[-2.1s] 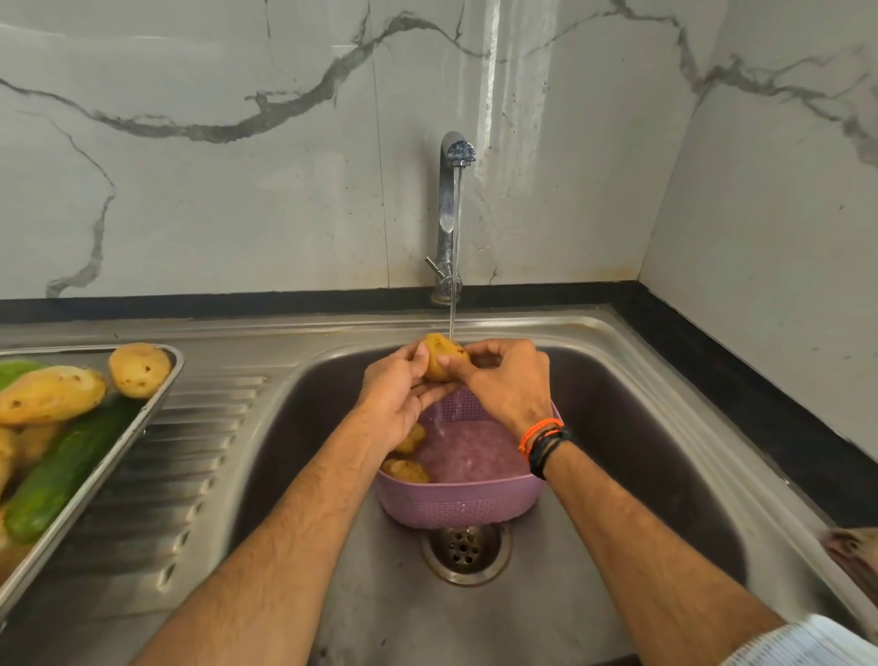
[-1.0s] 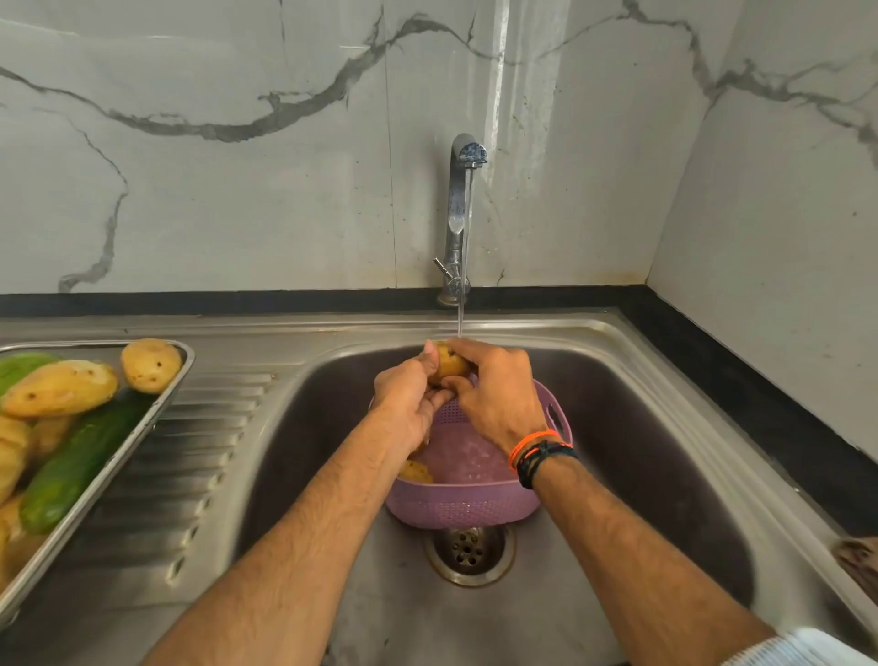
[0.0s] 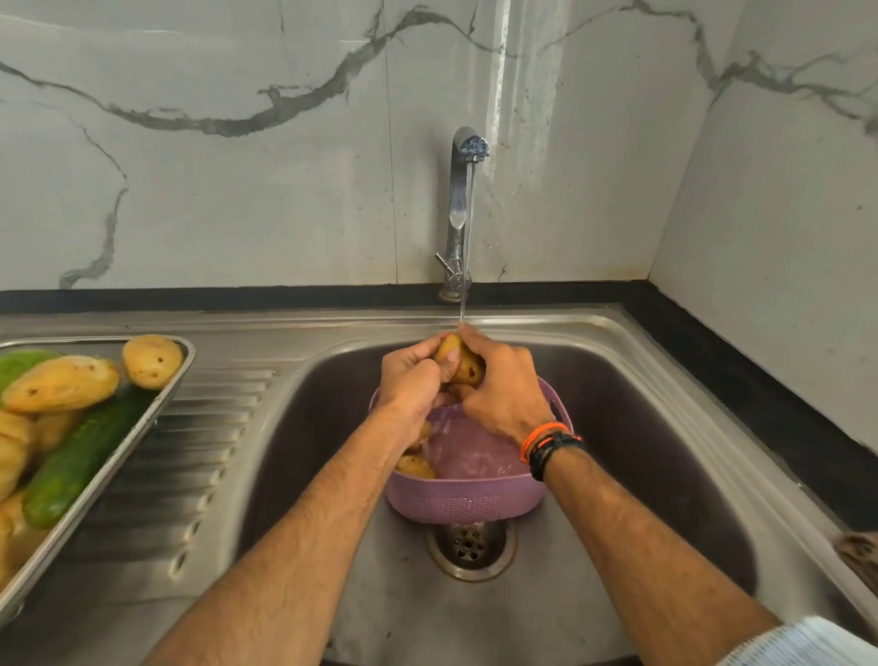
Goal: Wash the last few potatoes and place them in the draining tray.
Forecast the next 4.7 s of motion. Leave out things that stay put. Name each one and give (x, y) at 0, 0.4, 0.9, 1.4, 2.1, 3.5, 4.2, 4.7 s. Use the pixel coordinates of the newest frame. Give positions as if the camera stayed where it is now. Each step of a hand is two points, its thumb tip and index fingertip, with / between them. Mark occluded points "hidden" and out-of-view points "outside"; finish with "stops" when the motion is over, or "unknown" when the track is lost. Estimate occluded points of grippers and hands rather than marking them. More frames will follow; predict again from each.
round yellow potato: (461, 360) (458, 357) (458, 363) (425, 376) (360, 403) outside outside outside
left hand: (457, 353)/(455, 335) (435, 339)/(447, 346) (469, 374)/(448, 350) (455, 403)/(422, 350) (382, 448)/(358, 376) outside outside (297, 440)/(262, 377)
right hand: (458, 388)/(459, 326) (447, 380)/(466, 344) (478, 372)/(466, 360) (461, 384)/(445, 391) (410, 515)/(418, 464) (34, 495)/(83, 417) (39, 487)/(84, 414) (345, 423)/(355, 384)

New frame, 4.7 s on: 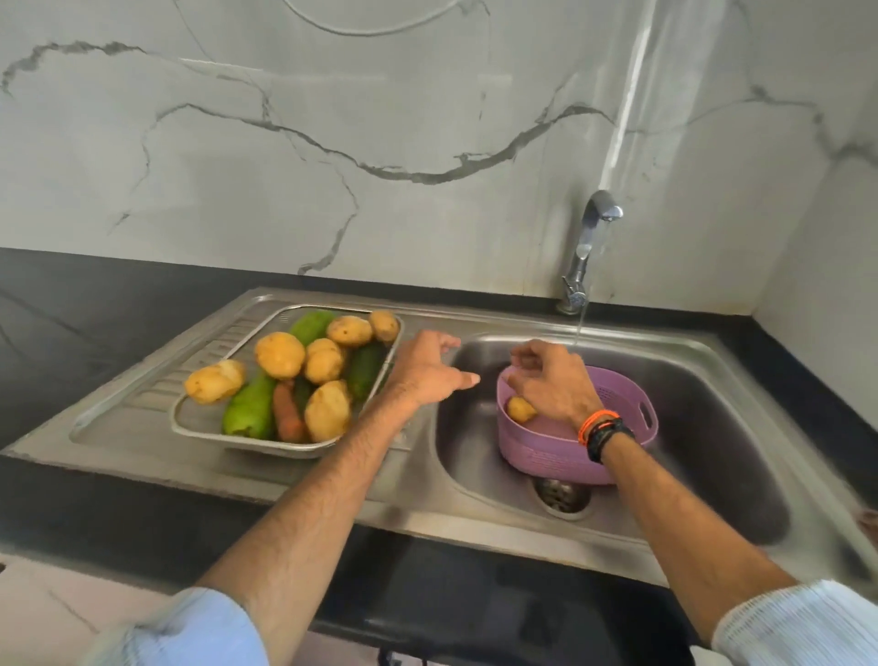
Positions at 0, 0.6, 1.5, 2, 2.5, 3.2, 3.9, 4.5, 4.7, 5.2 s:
elongated yellow potato: (530, 429) (530, 429) (560, 395) (572, 369) (566, 358) (570, 356) (568, 354) stops
left hand: (482, 381)/(457, 343) (518, 410)/(509, 384) (528, 403)/(511, 379) (560, 367)/(569, 365) (566, 361)/(567, 351) (569, 361)/(574, 351) (573, 358)/(562, 349) (571, 356)/(556, 350) stops
right hand: (506, 378)/(512, 357) (561, 427)/(560, 414) (561, 403)/(568, 399) (567, 376)/(579, 365) (567, 374)/(572, 343) (565, 371)/(570, 344) (572, 371)/(571, 342) (576, 371)/(567, 339) (574, 366)/(564, 347) (572, 367)/(574, 340)

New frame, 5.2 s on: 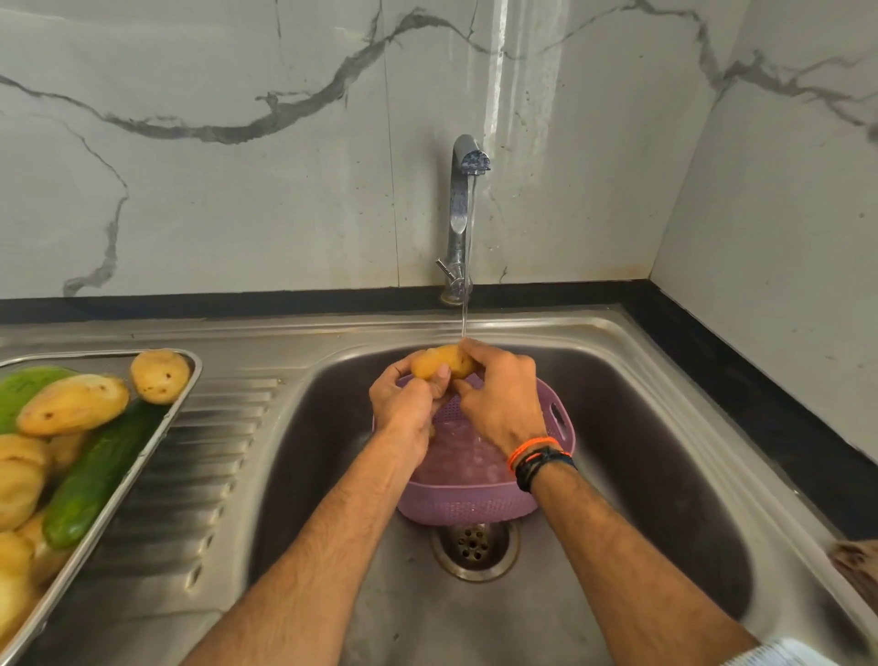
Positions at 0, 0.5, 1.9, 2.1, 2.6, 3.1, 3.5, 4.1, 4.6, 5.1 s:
elongated yellow potato: (443, 363) (453, 367) (459, 364) (461, 371) (451, 368) (451, 368) (431, 360) (444, 362) stops
left hand: (450, 374)/(431, 356) (458, 386)/(441, 350) (452, 361)/(439, 356) (450, 370)/(433, 355) (448, 376)/(435, 353) (452, 376)/(442, 349) (438, 367)/(426, 351) (446, 373)/(434, 351) (456, 357)/(457, 351) (454, 366)/(460, 349)
right hand: (457, 381)/(457, 344) (460, 392)/(459, 343) (486, 389)/(467, 335) (489, 387)/(470, 343) (446, 384)/(456, 345) (456, 394)/(457, 342) (448, 383)/(454, 349) (450, 386)/(454, 342) (463, 388)/(446, 345) (453, 385)/(440, 356)

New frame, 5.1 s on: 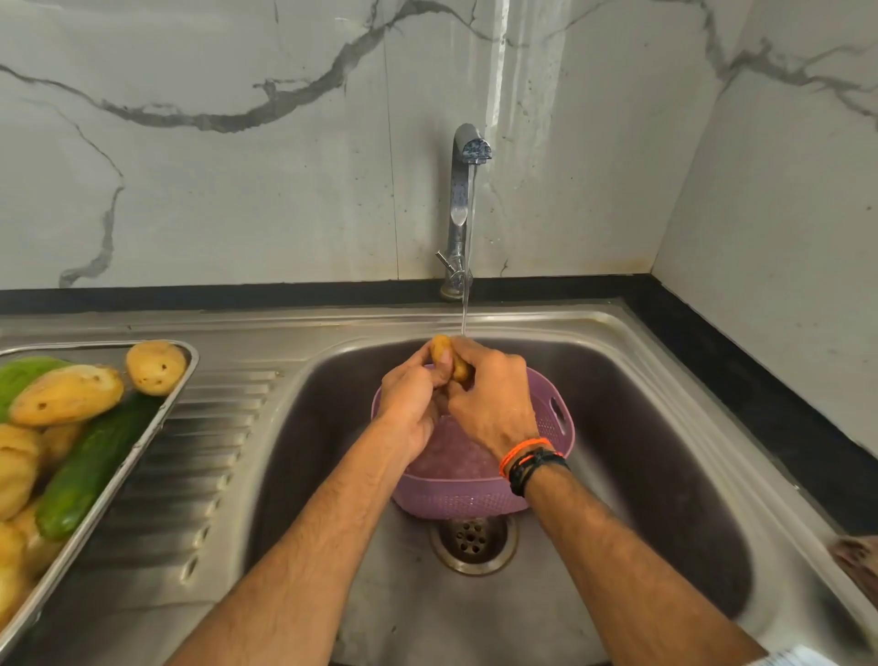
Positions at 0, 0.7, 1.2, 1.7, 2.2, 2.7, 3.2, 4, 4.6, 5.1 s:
elongated yellow potato: (450, 357) (451, 357) (448, 353) (443, 352) (452, 358) (460, 363) (458, 369) (381, 419) (368, 385) (292, 400)
left hand: (454, 359)/(460, 341) (452, 366)/(442, 338) (449, 367)/(429, 337) (447, 371)/(424, 331) (449, 386)/(444, 335) (443, 375)/(445, 349) (452, 384)/(439, 353) (389, 453)/(391, 412) (393, 433)/(378, 375) (317, 448)/(299, 386)
right hand: (452, 378)/(439, 349) (448, 377)/(448, 342) (451, 373)/(452, 340) (456, 371)/(457, 367) (454, 385)/(446, 343) (461, 381)/(453, 353) (469, 375)/(459, 362) (418, 466)/(413, 460) (410, 509)/(413, 462) (356, 471)/(354, 437)

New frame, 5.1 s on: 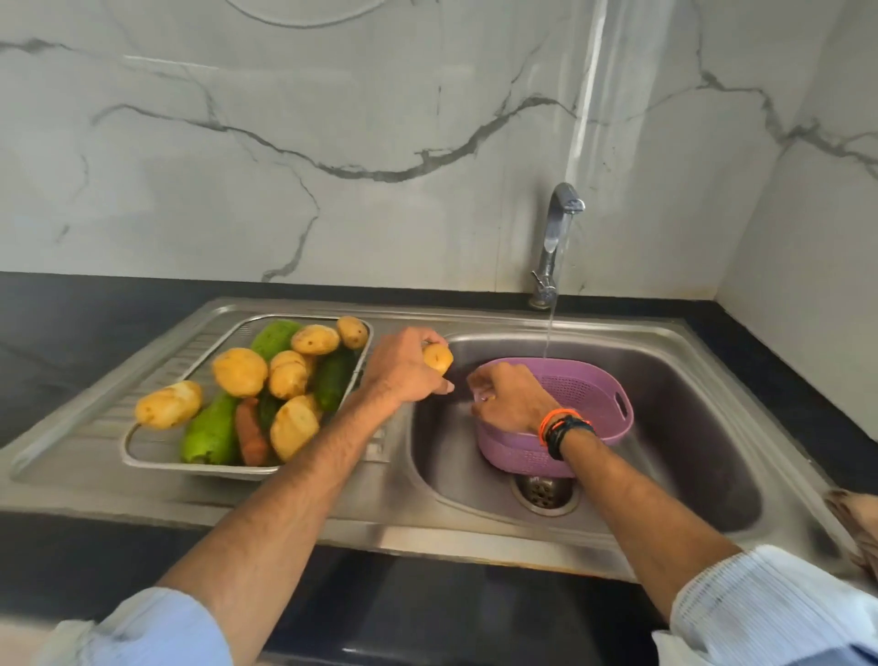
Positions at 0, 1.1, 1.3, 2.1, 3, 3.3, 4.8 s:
elongated yellow potato: (436, 358) (292, 342) (282, 343) (240, 349) stops
small yellow-brown potato: (500, 405) (500, 405) (500, 405) (500, 405) (502, 407) (530, 382) (538, 348)
left hand: (455, 387)/(444, 349) (295, 350)/(281, 323) (311, 338)/(291, 301) (503, 413)/(488, 381) (486, 420)/(478, 383) (493, 410)/(482, 379) (546, 349)/(546, 335)
right hand: (474, 408)/(471, 390) (322, 369)/(318, 349) (332, 359)/(326, 344) (530, 411)/(524, 402) (500, 398)/(512, 391) (527, 389)/(535, 391) (540, 359)/(534, 345)

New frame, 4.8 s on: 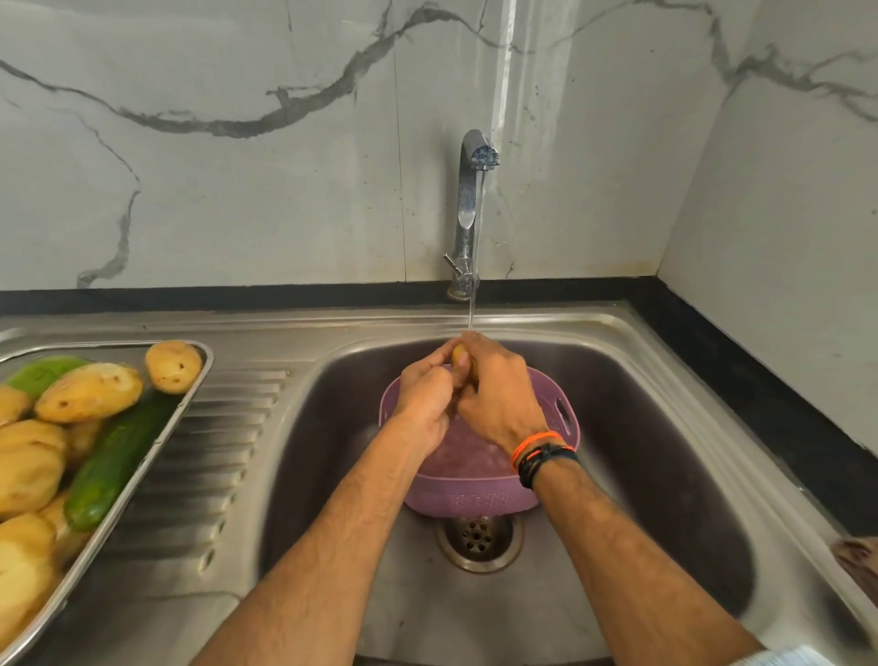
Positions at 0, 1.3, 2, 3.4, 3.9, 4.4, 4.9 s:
right hand: (461, 375)/(453, 355) (463, 367)/(461, 338) (465, 366)/(460, 337) (459, 366)/(455, 343) (464, 370)/(456, 343) (459, 379)/(453, 347) (457, 374)/(464, 345)

